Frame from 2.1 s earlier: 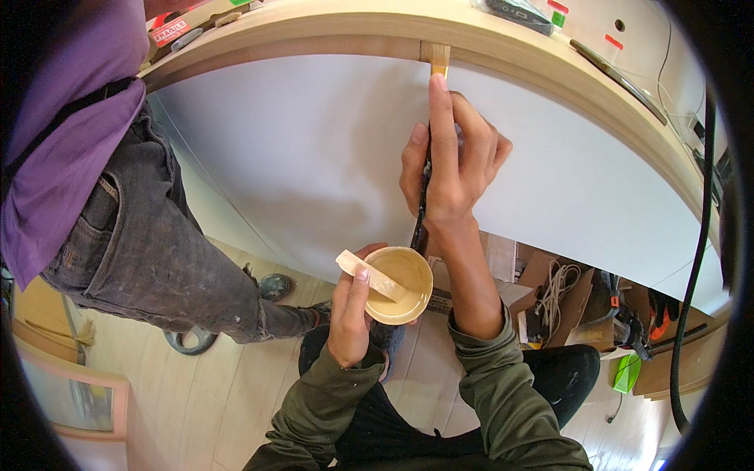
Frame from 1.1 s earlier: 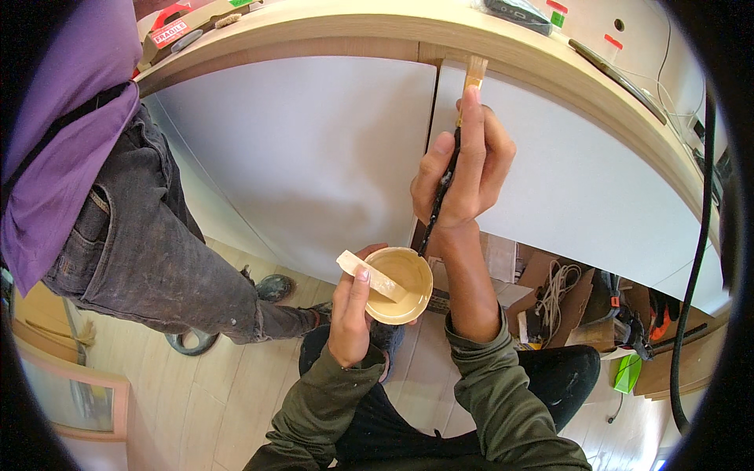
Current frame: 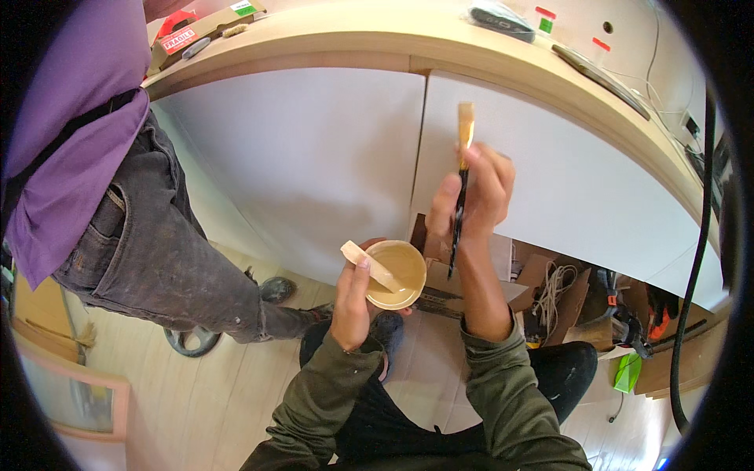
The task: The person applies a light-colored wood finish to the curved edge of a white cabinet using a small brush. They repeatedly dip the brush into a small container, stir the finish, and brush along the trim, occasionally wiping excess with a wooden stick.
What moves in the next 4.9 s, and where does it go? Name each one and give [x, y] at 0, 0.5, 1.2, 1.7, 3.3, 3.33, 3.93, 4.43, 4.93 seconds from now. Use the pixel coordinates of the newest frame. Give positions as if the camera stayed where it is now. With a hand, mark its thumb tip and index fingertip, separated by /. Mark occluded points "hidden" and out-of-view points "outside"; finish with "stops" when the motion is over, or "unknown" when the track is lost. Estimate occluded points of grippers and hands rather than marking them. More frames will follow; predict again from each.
small paintbrush with black handle: [462, 186] [488, 309] [463, 316] [449, 322] stops
yellow cup of wood finish: [392, 274] [434, 338] [440, 322] [440, 327] [440, 327] [440, 326] [431, 326] [428, 328] [426, 330]
flat wooden stir stick: [372, 267] [430, 319] [429, 303] [427, 310] [426, 309] [427, 308] [419, 311] [418, 314] [415, 316]
left hand: [360, 255]/[383, 242] [431, 300]/[459, 310] [426, 292]/[456, 292] [421, 294]/[450, 303] [420, 296]/[448, 303] [420, 295]/[448, 302] [414, 296]/[439, 302] stops
right hand: [448, 168]/[464, 148] [485, 309]/[490, 302] [515, 318]/[497, 297] [488, 38]/[425, 39] [545, 55]/[498, 64] [553, 50]/[508, 62] [605, 184]/[609, 179] [585, 245]/[601, 246] [578, 214]/[593, 218]

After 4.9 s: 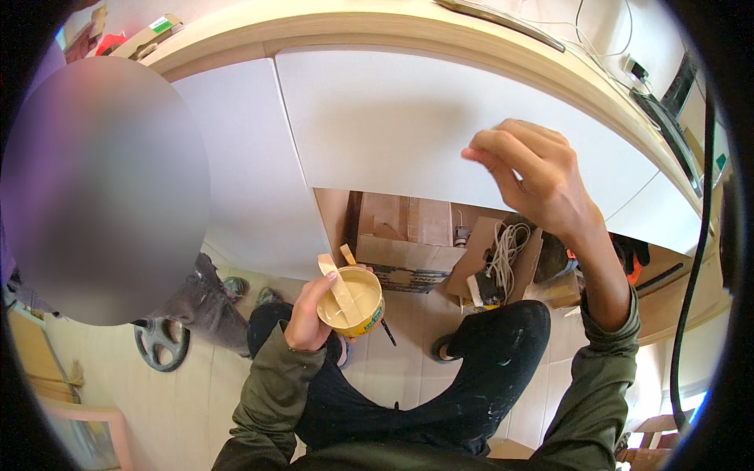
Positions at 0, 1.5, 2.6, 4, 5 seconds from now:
small paintbrush with black handle: [369, 293] [368, 291] [417, 290] [552, 207] [469, 141]
yellow cup of wood finish: [351, 301] [360, 301] [394, 305] [341, 289] [338, 294]
flat wooden stir stick: [338, 288] [347, 288] [385, 287] [328, 275] [327, 279]
left hand: [331, 271]/[364, 271] [337, 270]/[369, 269] [383, 267]/[409, 265] [320, 256]/[356, 258] [324, 258]/[347, 264]
right hand: [474, 155]/[493, 157] [543, 63]/[511, 59] [419, 276]/[408, 259] [546, 185]/[530, 151] [458, 112]/[472, 77]

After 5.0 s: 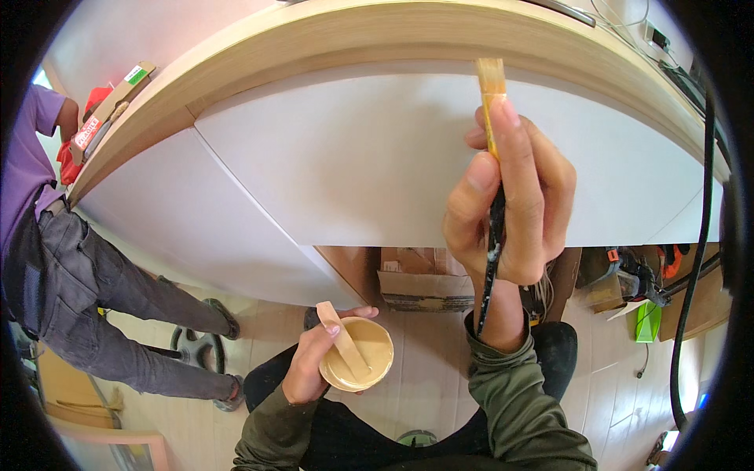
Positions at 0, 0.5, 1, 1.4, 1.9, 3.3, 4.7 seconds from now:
small paintbrush with black handle: [497, 194] [494, 185] [483, 187] [478, 192] [496, 194] [511, 249] [439, 265]
flat wooden stir stick: [343, 339] [345, 343] [346, 342] [348, 343] [348, 343] [344, 341] [327, 346]
left hand: [335, 322]/[367, 316] [337, 326]/[366, 321] [337, 326]/[368, 323] [340, 328]/[372, 324] [341, 327]/[373, 323] [337, 326]/[371, 317] [316, 332]/[356, 324]
right hand: [478, 142]/[493, 93] [477, 132]/[495, 81] [472, 136]/[485, 84] [471, 133]/[478, 87] [486, 131]/[512, 86] [488, 170]/[522, 128] [423, 196]/[420, 145]

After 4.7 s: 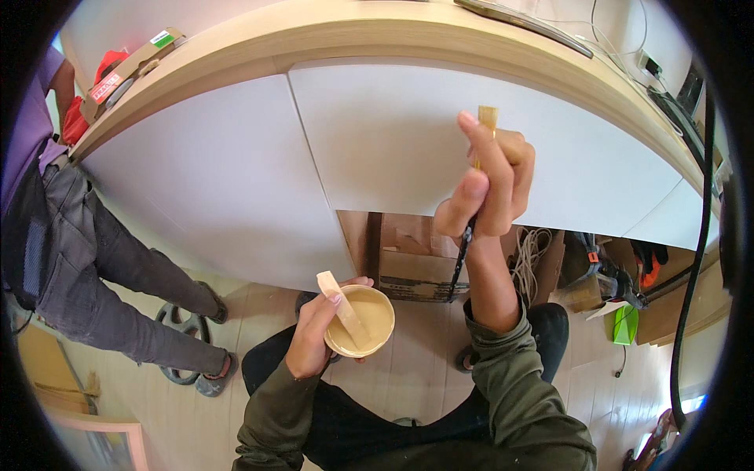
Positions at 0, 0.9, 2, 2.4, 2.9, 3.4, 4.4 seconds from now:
small paintbrush with black handle: [475, 206] [511, 168] [505, 167] [501, 171] [515, 186] [512, 177] [517, 230]
yellow cup of wood finish: [358, 321] [357, 325] [358, 325] [364, 322] [375, 311] [374, 314] [385, 313]
flat wooden stir stick: [343, 309] [343, 312] [343, 312] [350, 309] [361, 299] [362, 304] [371, 303]
left hand: [336, 292]/[369, 289] [336, 293]/[366, 291] [337, 294]/[367, 290] [344, 290]/[373, 289] [356, 283]/[381, 279] [356, 286]/[381, 281] [364, 285]/[391, 279]
right hand: [467, 154]/[466, 121] [513, 117]/[535, 99] [498, 109]/[522, 96] [492, 118]/[520, 112] [508, 134]/[532, 126] [506, 123]/[526, 112] [489, 179]/[501, 164]

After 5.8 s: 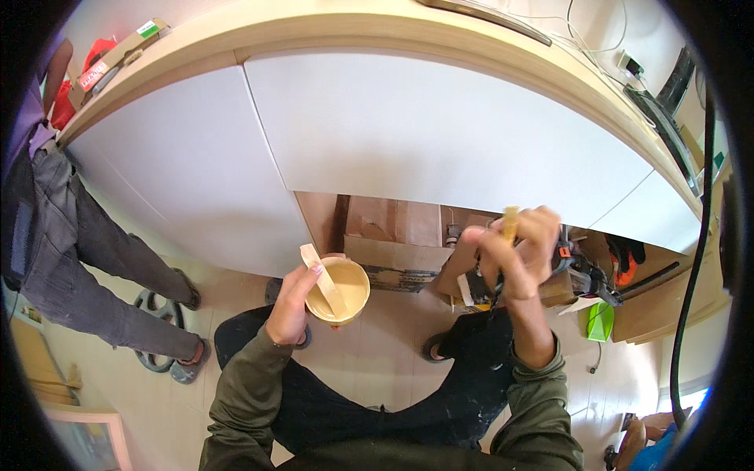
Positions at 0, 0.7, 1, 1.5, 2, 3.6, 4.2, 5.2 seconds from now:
small paintbrush with black handle: [502, 268] [456, 308] [453, 312] [455, 312] [476, 289] [457, 281] [477, 271] [474, 269]
yellow cup of wood finish: [337, 291] [341, 285] [339, 282] [343, 279] [368, 277] [394, 307] [388, 305] [383, 298]
flat wooden stir stick: [324, 280] [328, 274] [327, 272] [329, 273] [350, 271] [397, 296] [410, 278] [408, 276]
left hand: [317, 263]/[345, 263] [321, 260]/[346, 257] [319, 260]/[344, 254] [318, 257]/[340, 251] [346, 256]/[361, 244] [380, 295]/[390, 269] [377, 299]/[383, 266] [375, 295]/[379, 259]
right hand: [471, 237]/[476, 230] [415, 299]/[437, 289] [413, 297]/[424, 286] [419, 288]/[420, 270] [438, 276]/[444, 265] [420, 278]/[417, 260] [437, 259]/[439, 241] [439, 257]/[434, 244]

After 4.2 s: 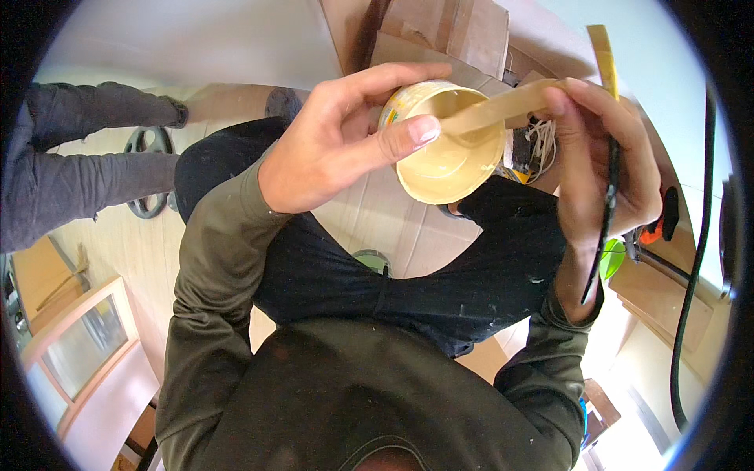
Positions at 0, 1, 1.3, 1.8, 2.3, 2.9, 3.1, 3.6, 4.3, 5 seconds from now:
small paintbrush with black handle: [614, 159] [607, 151] [609, 150] [579, 152] [594, 152] [605, 150] [613, 151] [622, 153] [592, 158] [613, 169]
yellow cup of wood finish: [444, 142] [439, 129] [443, 130] [444, 136] [446, 136] [435, 121] [437, 120] [440, 124] [442, 141] [440, 149]
flat wooden stir stick: [497, 110] [491, 104] [489, 105] [463, 124] [482, 120] [494, 105] [496, 106] [507, 87] [469, 112] [485, 121]
left hand: [434, 128]/[446, 75] [432, 120]/[440, 62] [425, 98]/[440, 63] [429, 107]/[442, 66] [433, 110]/[447, 69] [429, 104]/[445, 55] [430, 102]/[442, 55] [426, 97]/[442, 56] [428, 108]/[448, 66] [420, 110]/[443, 73]
right hand: [552, 100]/[571, 75] [552, 98]/[557, 74] [552, 97]/[560, 72] [532, 108]/[542, 82] [550, 109]/[559, 85] [543, 91]/[563, 76] [544, 96]/[563, 80] [571, 85]/[591, 64] [554, 98]/[570, 71] [569, 111]/[580, 84]

